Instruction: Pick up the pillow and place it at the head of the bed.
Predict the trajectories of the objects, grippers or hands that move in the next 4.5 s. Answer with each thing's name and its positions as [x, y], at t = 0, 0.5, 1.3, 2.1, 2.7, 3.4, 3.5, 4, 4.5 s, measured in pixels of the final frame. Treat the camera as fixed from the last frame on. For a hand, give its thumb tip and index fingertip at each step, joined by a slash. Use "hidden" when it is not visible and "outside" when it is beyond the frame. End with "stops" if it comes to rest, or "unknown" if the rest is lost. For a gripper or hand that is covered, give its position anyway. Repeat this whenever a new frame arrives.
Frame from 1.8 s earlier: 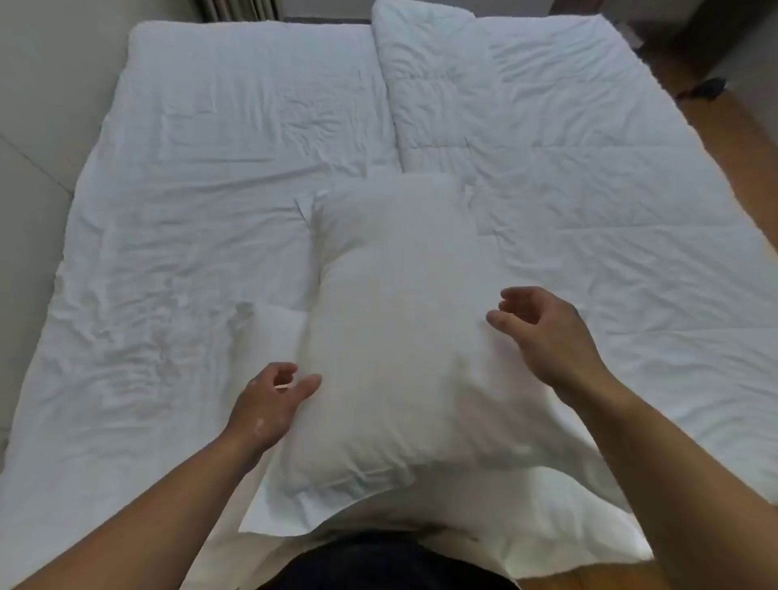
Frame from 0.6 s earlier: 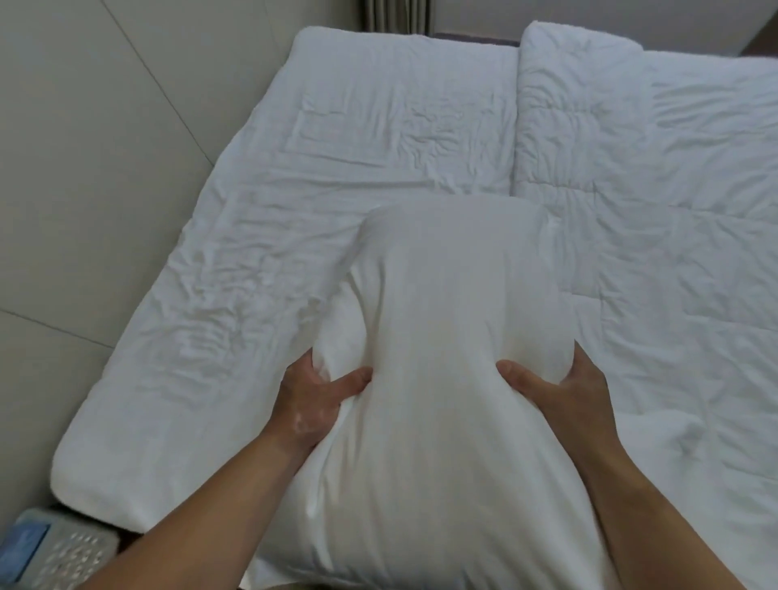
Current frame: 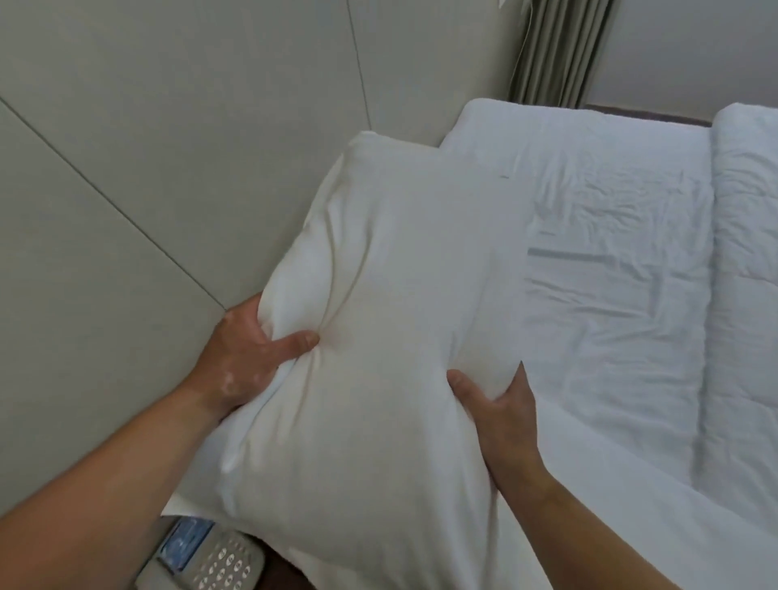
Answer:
white pillow: [383, 359] [315, 378] [316, 381] [331, 387] [297, 345] [289, 350] [295, 358] [289, 357] [295, 343]
left hand: [326, 338]/[301, 301] [262, 357]/[250, 340] [244, 383]/[226, 368] [232, 415]/[213, 410] [215, 410]/[182, 393] [178, 400]/[149, 394] [193, 406]/[164, 403] [191, 415]/[161, 399] [323, 469]/[297, 437]
right hand: [449, 379]/[479, 350] [341, 408]/[361, 390] [327, 297]/[325, 278] [332, 287]/[329, 275] [336, 259]/[324, 237] [331, 253]/[327, 235] [334, 266]/[325, 246] [348, 261]/[322, 225] [478, 424]/[476, 377]

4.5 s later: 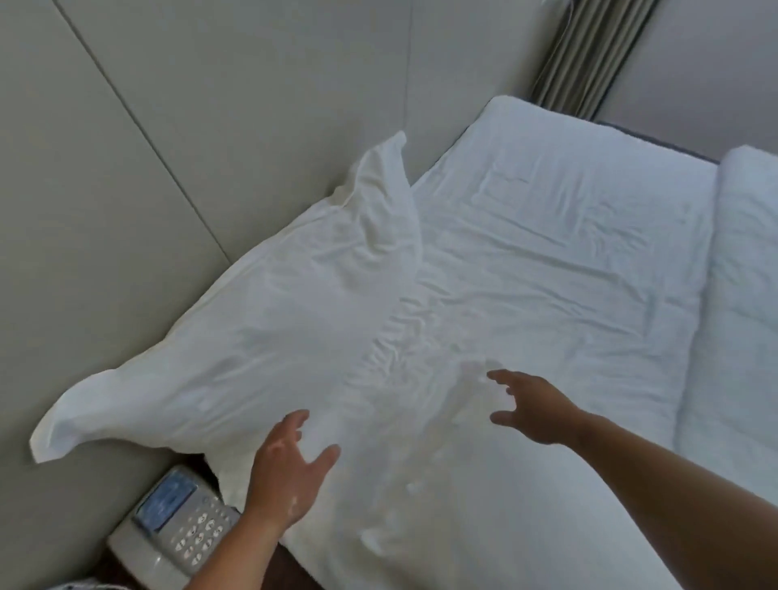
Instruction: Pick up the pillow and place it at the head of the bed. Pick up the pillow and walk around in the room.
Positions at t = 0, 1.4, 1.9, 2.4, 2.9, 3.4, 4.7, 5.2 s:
white pillow: [523, 511] outside outside outside outside hidden hidden hidden
left hand: [338, 449]/[310, 414] outside outside outside unknown
right hand: [490, 420]/[490, 375] [655, 569]/[657, 508] outside outside unknown

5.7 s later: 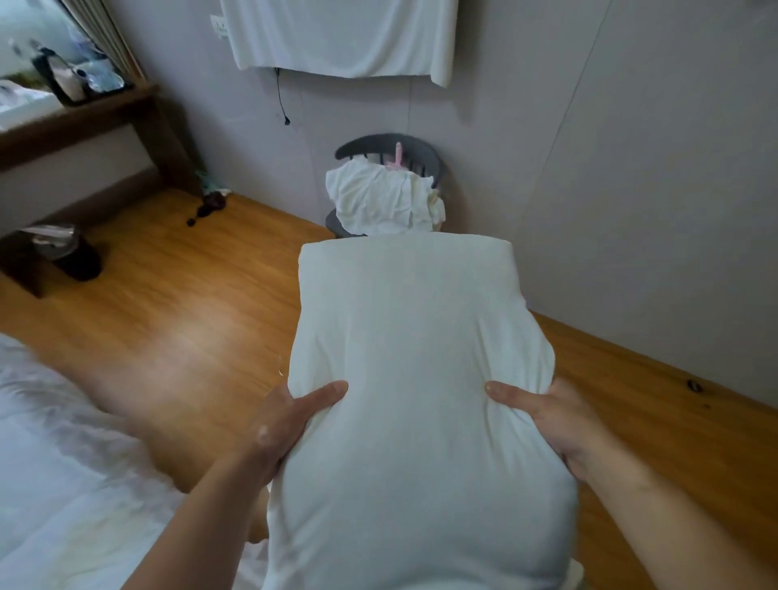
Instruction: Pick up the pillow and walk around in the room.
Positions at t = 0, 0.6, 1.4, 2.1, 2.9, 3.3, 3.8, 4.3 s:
white pillow: [417, 411] [287, 254] [74, 200] outside outside outside outside outside
left hand: [348, 388]/[340, 381] [229, 251]/[220, 264] [6, 196]/[6, 222] outside outside outside outside outside
right hand: [485, 393]/[492, 376] [318, 218]/[326, 225] [99, 170]/[110, 170] outside outside outside outside outside

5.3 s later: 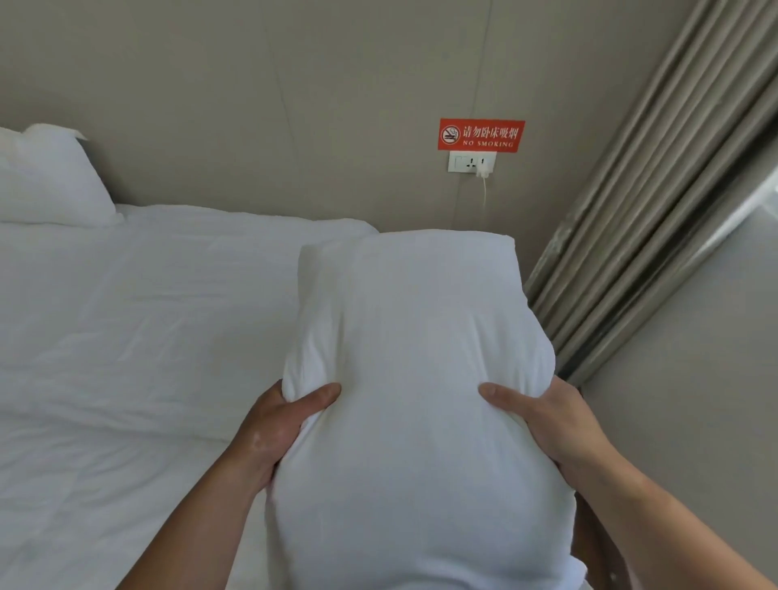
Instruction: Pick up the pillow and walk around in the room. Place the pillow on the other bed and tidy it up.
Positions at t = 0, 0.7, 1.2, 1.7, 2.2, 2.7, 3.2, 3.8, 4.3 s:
white pillow: [416, 408] [365, 218] [297, 185] [241, 179] [244, 223] [256, 243] [261, 228] [267, 239] [263, 204]
left hand: [338, 387]/[332, 378] [310, 234]/[301, 230] [256, 195]/[248, 205] [202, 191]/[197, 200] [224, 240]/[219, 244] [236, 248]/[225, 279] [228, 213]/[226, 209] [232, 228]/[228, 226] [209, 188]/[207, 187]
right hand: [482, 386]/[497, 370] [395, 192]/[402, 180] [316, 162]/[317, 155] [259, 158]/[256, 146] [244, 200]/[240, 198] [252, 214]/[259, 219] [295, 216]/[290, 216] [294, 223]/[301, 229] [298, 190]/[313, 189]

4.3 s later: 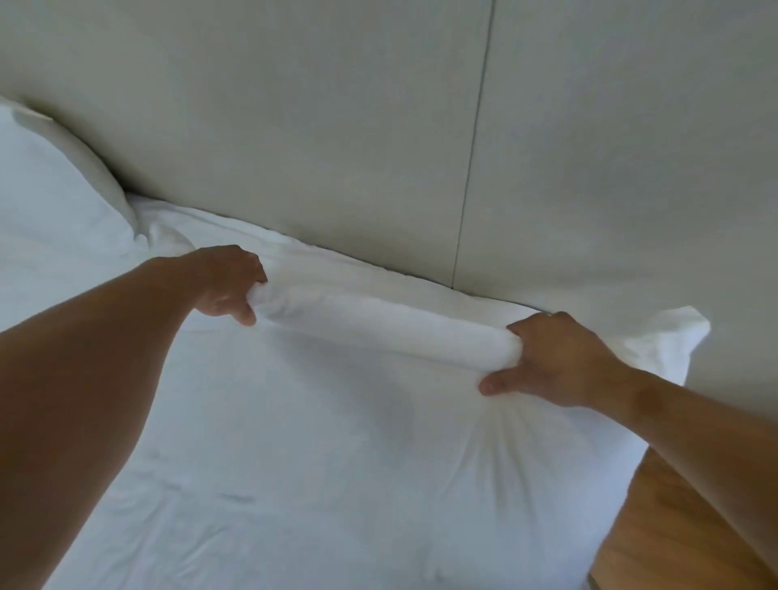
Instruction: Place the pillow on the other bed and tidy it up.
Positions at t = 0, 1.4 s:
white pillow: [377, 408] [387, 269]
left hand: [254, 326]/[253, 300] [193, 222]/[206, 186]
right hand: [476, 393]/[510, 369] [526, 269]/[537, 226]

